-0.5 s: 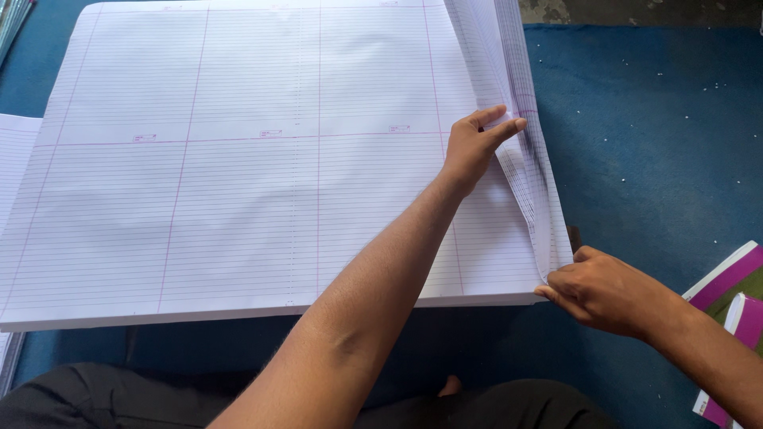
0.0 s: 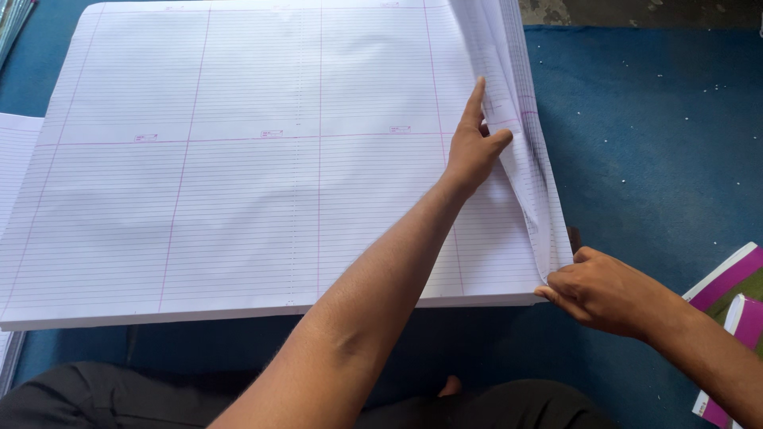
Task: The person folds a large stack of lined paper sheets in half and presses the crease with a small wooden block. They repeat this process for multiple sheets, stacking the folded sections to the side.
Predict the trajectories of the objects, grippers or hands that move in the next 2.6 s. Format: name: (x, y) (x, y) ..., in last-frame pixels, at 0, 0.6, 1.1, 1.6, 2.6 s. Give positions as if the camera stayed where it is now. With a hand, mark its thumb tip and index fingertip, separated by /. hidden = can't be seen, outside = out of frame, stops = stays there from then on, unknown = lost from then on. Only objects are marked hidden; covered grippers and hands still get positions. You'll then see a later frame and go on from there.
left hand: (510, 130)/(491, 91) (528, 124)/(510, 116) (514, 125)/(510, 132) (524, 123)/(515, 123) (530, 103)/(510, 130)
right hand: (541, 299)/(567, 308) (542, 298)/(566, 309) (542, 293)/(582, 294) (542, 122)/(535, 136) (527, 129)/(537, 137)

